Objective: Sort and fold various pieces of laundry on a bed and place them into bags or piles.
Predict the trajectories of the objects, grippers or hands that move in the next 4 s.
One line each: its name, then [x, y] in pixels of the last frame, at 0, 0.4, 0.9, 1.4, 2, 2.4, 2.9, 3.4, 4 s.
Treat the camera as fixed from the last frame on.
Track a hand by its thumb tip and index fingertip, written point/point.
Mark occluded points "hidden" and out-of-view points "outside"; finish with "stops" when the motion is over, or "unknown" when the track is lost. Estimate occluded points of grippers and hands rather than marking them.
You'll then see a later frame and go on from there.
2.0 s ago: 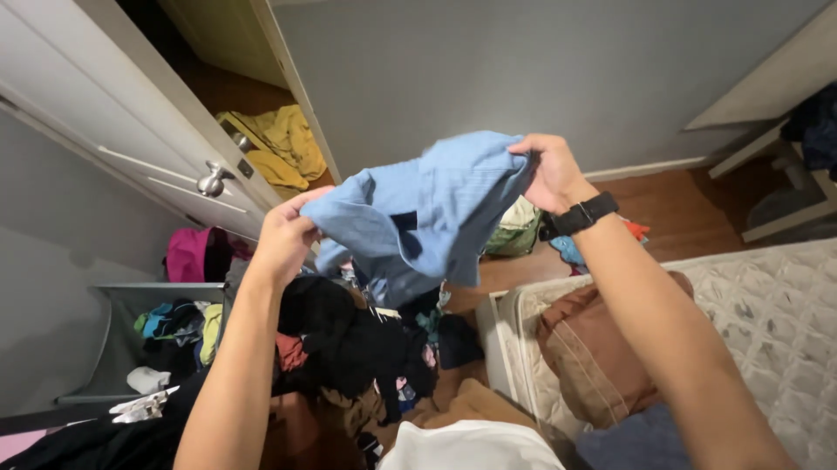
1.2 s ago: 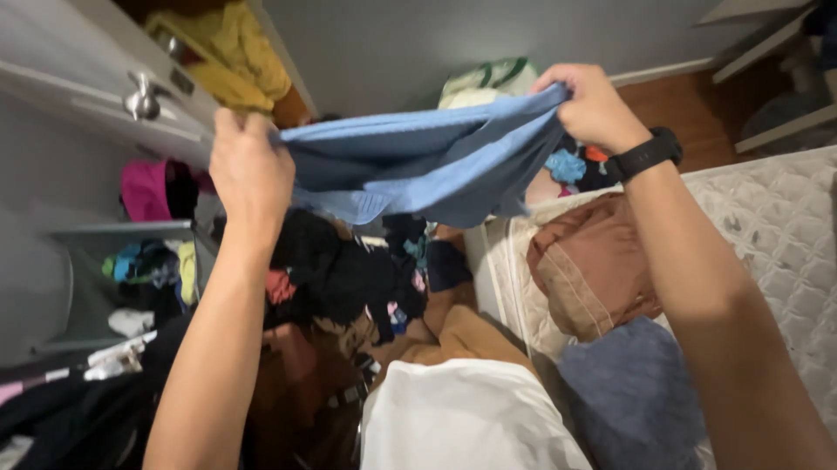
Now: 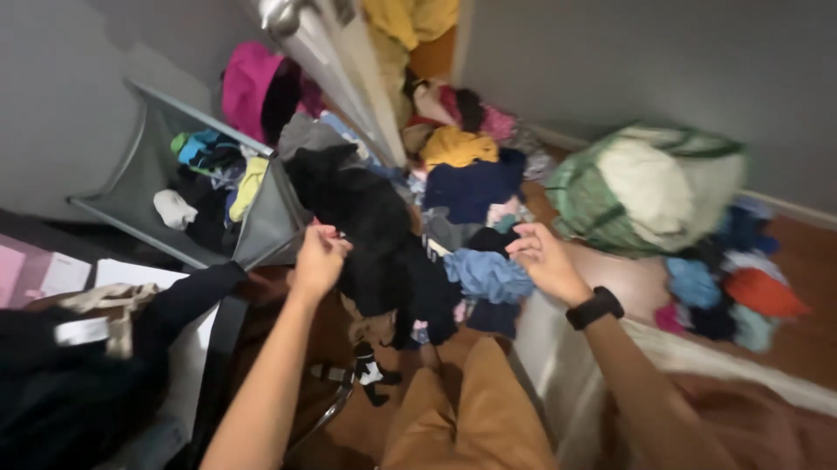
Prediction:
black towel: [364, 228] [364, 228] [427, 220] [468, 214] [738, 115] [586, 248] [609, 287] [715, 254] [576, 205]
left hand: [343, 240]/[331, 231] [351, 208]/[332, 211] [450, 226]/[435, 230] [368, 363]/[354, 135] unknown
right hand: [516, 255]/[517, 232] [464, 248]/[462, 237] [450, 251]/[463, 212] [555, 287]/[572, 198] unknown

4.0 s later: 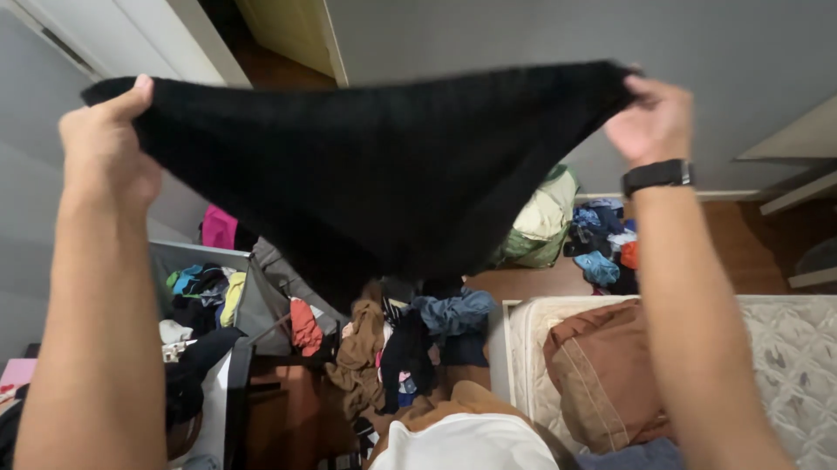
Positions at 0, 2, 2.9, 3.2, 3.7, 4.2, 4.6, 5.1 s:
black towel: [379, 170] [431, 176] [449, 149] [461, 155] [618, 204] outside [691, 427] [651, 395]
left hand: [150, 83]/[153, 83] outside/[24, 46] [360, 151]/[351, 104] [374, 95]/[377, 66] unknown
right hand: [625, 82]/[616, 68] [817, 98]/[816, 79] outside [577, 114]/[630, 39] unknown

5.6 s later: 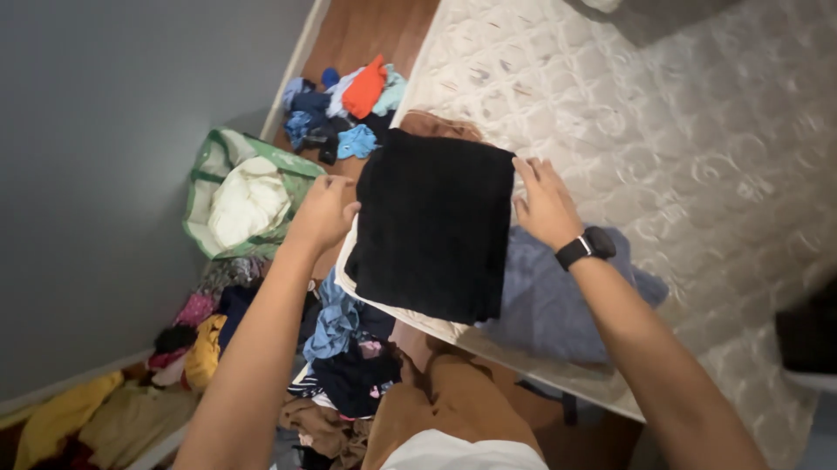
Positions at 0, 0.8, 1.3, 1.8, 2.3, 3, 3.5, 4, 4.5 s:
left hand: [353, 207]/[348, 181] outside outside outside outside unknown
right hand: [517, 198]/[518, 156] [190, 364]/[172, 356] outside [247, 420]/[233, 419] [260, 399]/[250, 396] outside outside outside outside

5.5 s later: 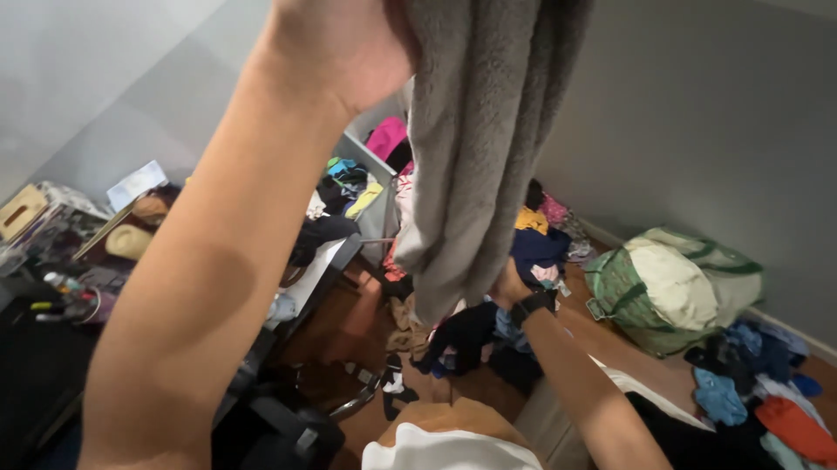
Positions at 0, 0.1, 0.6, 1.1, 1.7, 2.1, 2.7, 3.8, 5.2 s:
gray fleece towel: [481, 150] [469, 145] [506, 130] [482, 164] [472, 151] [451, 149] [471, 170] [514, 165] [806, 246]
left hand: outside outside [284, 61]/[317, 61] [250, 77]/[273, 77] [274, 19]/[291, 24] [297, 1]/[306, 8] [368, 54]/[381, 64] outside [728, 90]/[785, 68]
right hand: [494, 245]/[474, 250] [488, 232]/[464, 229] [544, 203]/[506, 197] [566, 182]/[534, 170] [556, 193]/[526, 179] [600, 186]/[578, 178] [690, 193]/[667, 179] outside unknown

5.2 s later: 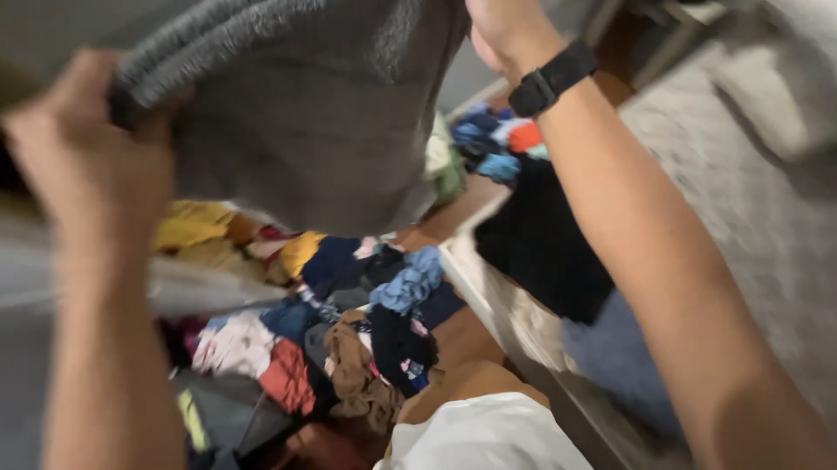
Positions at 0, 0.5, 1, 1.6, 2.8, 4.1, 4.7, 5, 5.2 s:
gray fleece towel: [314, 117] [578, 184] outside [737, 309] [597, 346] hidden hidden hidden hidden
coral red garment: [288, 376] [288, 376] [288, 376] [288, 376] [288, 376] [288, 376] [263, 379] [294, 377] [285, 386]
blue denim shorts: [290, 320] [290, 320] [290, 320] [290, 320] [290, 320] [290, 320] [290, 320] [290, 320] [278, 342]

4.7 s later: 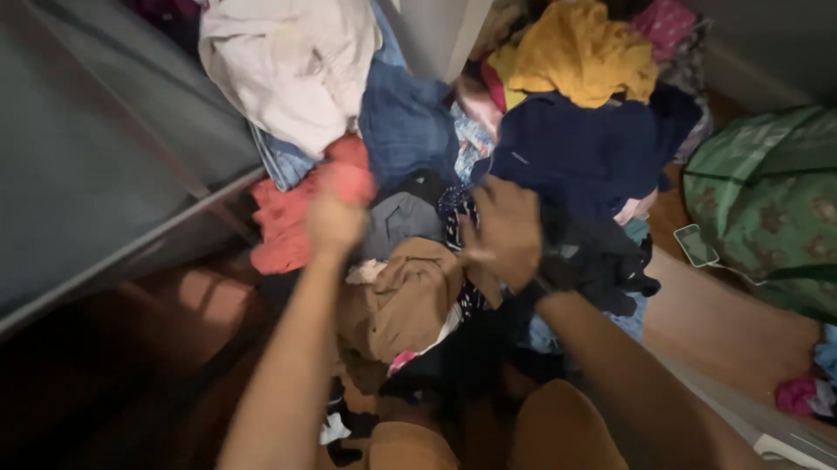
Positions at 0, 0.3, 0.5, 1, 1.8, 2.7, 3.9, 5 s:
coral red garment: [307, 209] [358, 255] [328, 242] [304, 264] stops
blue denim shorts: [407, 127] [407, 127] [425, 135] [446, 233] outside hidden hidden hidden
left hand: [364, 197]/[327, 175] [405, 295]/[392, 276] [362, 293]/[331, 284] [415, 306]/[407, 250] outside/[423, 437] unknown
right hand: [470, 225]/[480, 186] [419, 193]/[425, 135] [429, 180]/[414, 155] [446, 335]/[449, 327] outside/[540, 410] unknown

